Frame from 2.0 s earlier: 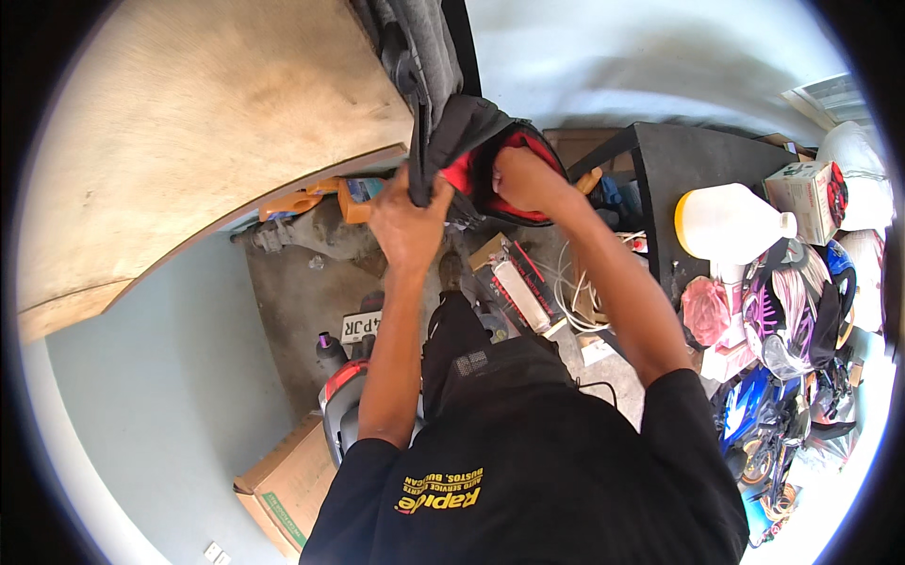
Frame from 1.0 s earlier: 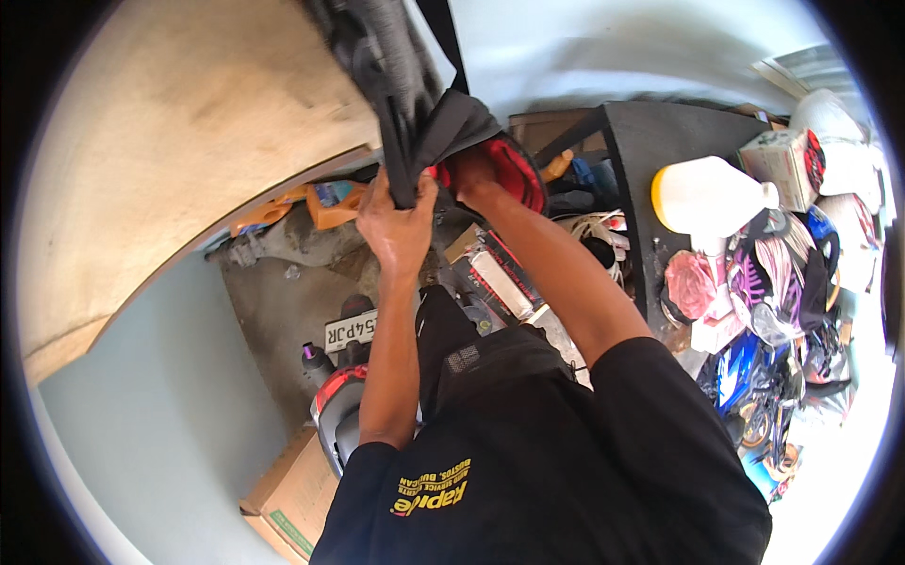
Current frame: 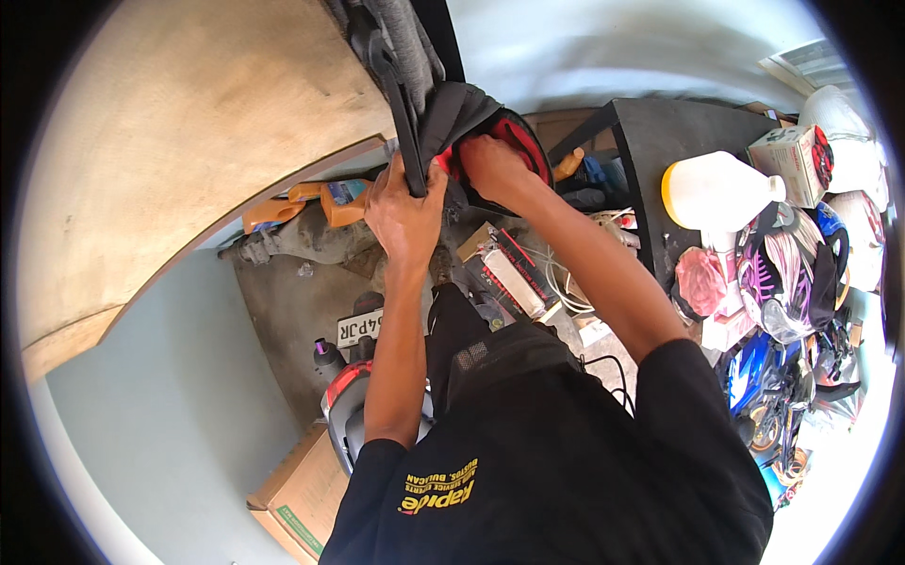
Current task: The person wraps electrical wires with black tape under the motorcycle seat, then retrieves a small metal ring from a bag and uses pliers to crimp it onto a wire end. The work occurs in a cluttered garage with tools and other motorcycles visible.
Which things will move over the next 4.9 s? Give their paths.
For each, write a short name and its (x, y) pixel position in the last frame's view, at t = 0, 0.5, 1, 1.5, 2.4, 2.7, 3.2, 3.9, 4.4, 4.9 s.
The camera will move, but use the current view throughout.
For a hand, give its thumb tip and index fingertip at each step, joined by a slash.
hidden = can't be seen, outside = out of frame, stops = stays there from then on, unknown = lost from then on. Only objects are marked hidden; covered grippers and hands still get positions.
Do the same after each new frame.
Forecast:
black sling bag with red lining: (481, 134) (506, 122) (506, 122) (506, 122) (474, 130) (491, 114) (491, 114) (473, 115) (495, 168) (457, 175)
small copper ring terminal: hidden (553, 214) (620, 284) (513, 284) (460, 254) (504, 218) (655, 527) hidden hidden hidden
short wire with black connector: hidden hidden hidden hidden hidden hidden (516, 29) (480, 66) hidden hidden
left hand: (437, 165)/(417, 161) (475, 240)/(464, 220) (638, 298)/(631, 288) (529, 301)/(526, 302) (468, 264)/(471, 262) (536, 249)/(529, 242) outside (552, 16)/(535, 22) (511, 121)/(490, 94) (496, 127)/(483, 117)
right hand: (477, 171)/(472, 162) (582, 221)/(556, 211) (670, 316)/(650, 290) (560, 178)/(555, 161) (498, 81)/(487, 85) (554, 268)/(547, 249) (744, 535)/(762, 507) (515, 115)/(521, 103) (521, 194)/(529, 175) (499, 139)/(492, 131)

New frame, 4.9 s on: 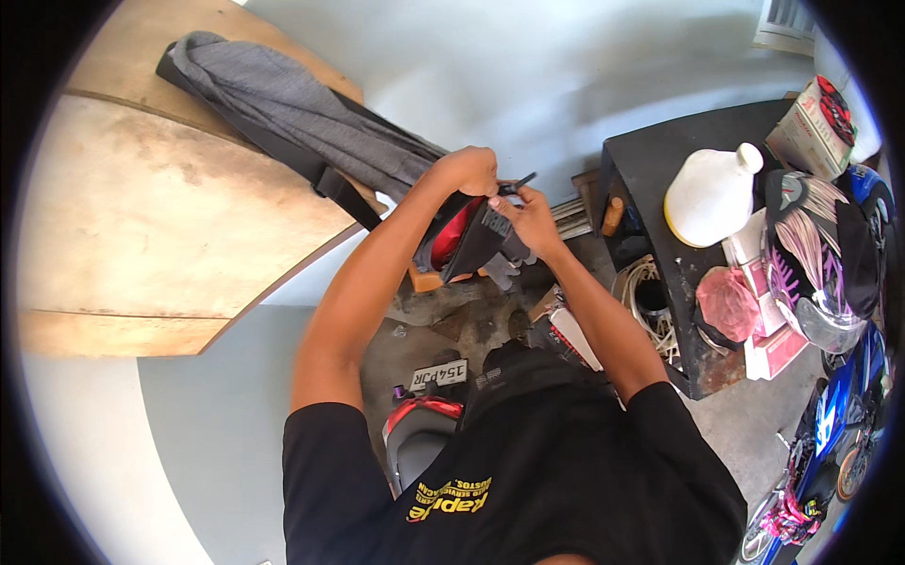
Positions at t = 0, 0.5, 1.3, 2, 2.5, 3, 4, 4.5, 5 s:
black sling bag with red lining: (470, 234) (481, 233) (477, 206) (459, 214) (454, 191) (454, 191) hidden hidden hidden
short wire with black connector: hidden hidden hidden hidden (491, 303) (564, 414) outside outside hidden
left hand: (491, 191)/(483, 185) (525, 183)/(503, 168) (456, 242)/(442, 241) (490, 286)/(478, 282) (426, 234)/(497, 242) (584, 392)/(610, 373) outside outside unknown
right hand: (492, 201)/(493, 195) (501, 193)/(498, 180) (505, 169)/(503, 158) (469, 205)/(464, 200) (481, 260)/(480, 243) (588, 401)/(599, 401) outside unknown

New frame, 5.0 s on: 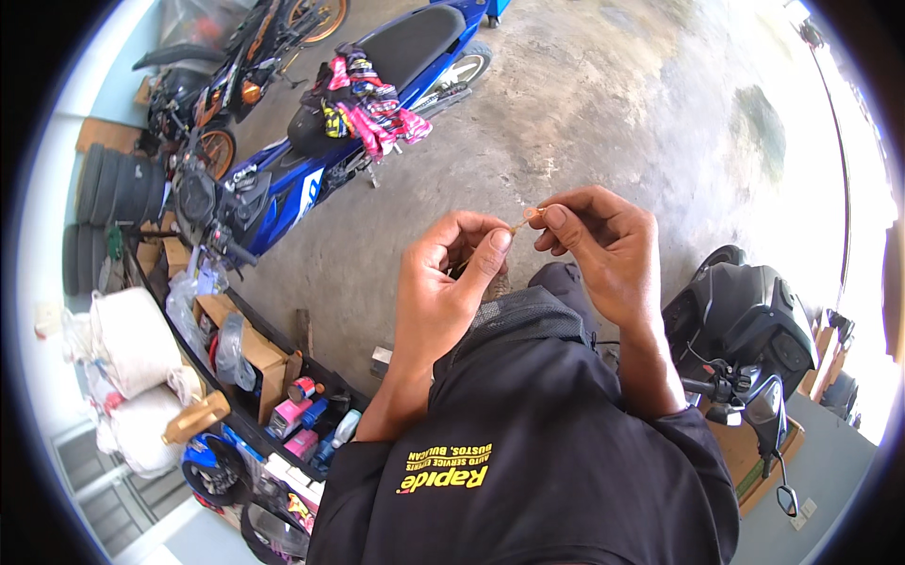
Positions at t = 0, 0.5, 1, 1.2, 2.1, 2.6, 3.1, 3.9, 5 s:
small copper ring terminal: (530, 215) (642, 35) outside outside outside outside hidden hidden outside
short wire with black connector: (467, 263) (600, 60) outside outside outside outside outside outside outside
left hand: (503, 233)/(503, 233) (625, 53)/(615, 59) outside outside outside outside outside outside outside
right hand: (548, 207)/(542, 209) (634, 54)/(629, 57) outside outside outside outside outside outside outside

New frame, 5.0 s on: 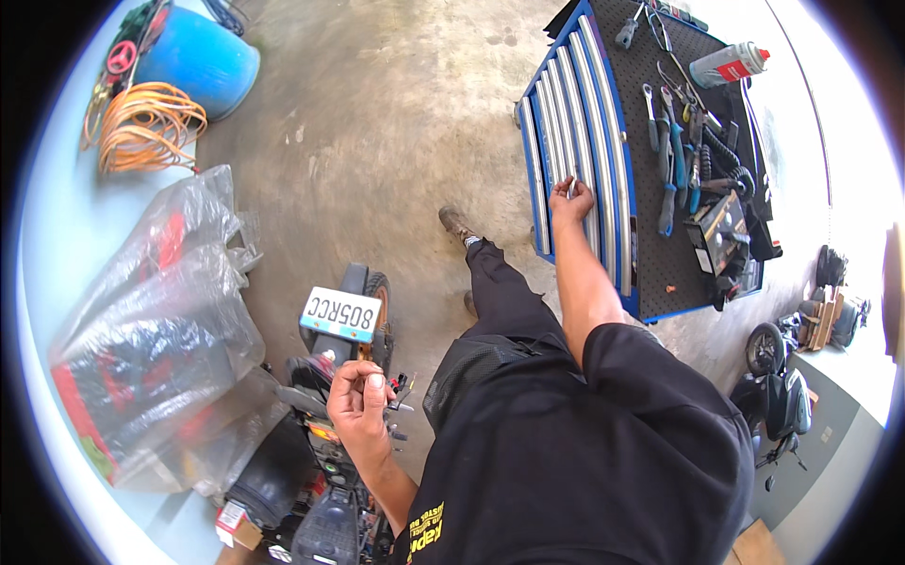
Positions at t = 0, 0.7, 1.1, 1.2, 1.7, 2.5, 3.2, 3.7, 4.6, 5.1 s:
short wire with black connector: (397, 393) (326, 219) (314, 225) (317, 235) (368, 279) hidden hidden hidden (654, 449) (650, 452)
blue tool cart drawer: (581, 162) (599, 177) stops
long-nose pliers with dark teal handles: hidden (541, 127) (536, 128) (537, 127) (523, 175) (623, 304) (679, 336) (696, 331) (700, 359) (698, 378)
left hand: (375, 374)/(372, 369) (300, 214)/(299, 214) (289, 225)/(289, 221) (292, 225)/(292, 221) (367, 226)/(379, 223) (551, 370)/(548, 355) (646, 421)/(648, 414) (670, 410)/(671, 404) (682, 426)/(679, 418) (679, 432)/(676, 422)
right hand: (578, 183)/(577, 179) (515, 149)/(514, 149) (519, 118)/(518, 134) (520, 117)/(519, 138) (505, 206)/(521, 218) (639, 321)/(657, 314) (687, 340)/(703, 339) (700, 332)/(719, 333) (693, 363)/(713, 356) (692, 387)/(704, 378)

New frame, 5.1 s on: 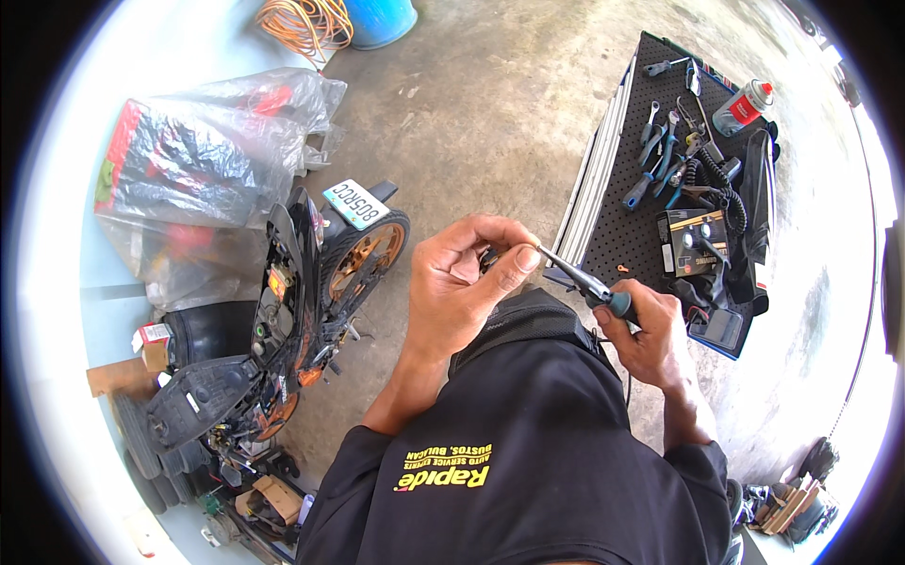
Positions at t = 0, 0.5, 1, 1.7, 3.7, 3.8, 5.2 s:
small copper ring terminal: (622, 268) (622, 268) (622, 268) (596, 258) (581, 292) (582, 291) hidden
short wire with black connector: (488, 260) (481, 253) (523, 277) (512, 277) (541, 324) (540, 328) (532, 338)
long-nose pliers with dark teal handles: (600, 291) (606, 277) (646, 236) (626, 265) (619, 237) (619, 235) (659, 253)
left hand: (531, 257)/(529, 237) (528, 247)/(529, 231) (509, 229)/(525, 225) (551, 259)/(547, 242) (571, 285)/(574, 275) (571, 284)/(574, 274) (552, 325)/(544, 322)
right hand: (593, 311)/(613, 311) (607, 300)/(621, 298) (635, 252)/(645, 258) (604, 259)/(611, 246) (574, 284)/(596, 276) (575, 283)/(595, 275) (564, 334)/(577, 319)

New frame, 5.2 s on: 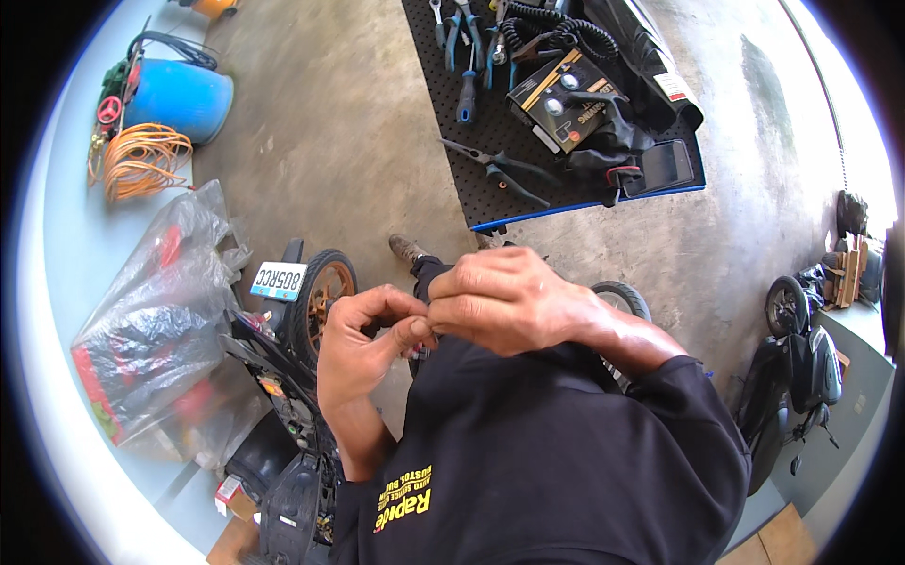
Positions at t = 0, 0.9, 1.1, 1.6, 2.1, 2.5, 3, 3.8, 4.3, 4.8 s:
small copper ring terminal: hidden hidden hidden hidden (280, 372) (283, 367) (285, 370) (284, 372) (281, 412) (281, 480)
short wire with black connector: (419, 347) (390, 305) (406, 316) (347, 391) (329, 464) (314, 470) (294, 461) (283, 454) (274, 471) (294, 493)
long-nose pliers with dark teal handles: (495, 164) (495, 153) (485, 151) (464, 167) hidden hidden hidden hidden hidden hidden
left hand: (427, 324)/(425, 320) (418, 282)/(420, 271) (413, 284)/(415, 271) (334, 375)/(330, 365) (321, 455)/(318, 452) (313, 471)/(314, 469) (294, 464)/(295, 461) (283, 456)/(282, 452) (262, 461)/(263, 454) (281, 481)/(283, 473)
right hand: (444, 326)/(437, 311) (520, 186)/(512, 173) (519, 183)/(514, 171) (452, 177)/(449, 169) (279, 373)/(280, 365) (283, 370)/(285, 364) (283, 372)/(287, 366) (282, 374)/(287, 368) (251, 447)/(248, 450) (284, 474)/(271, 478)

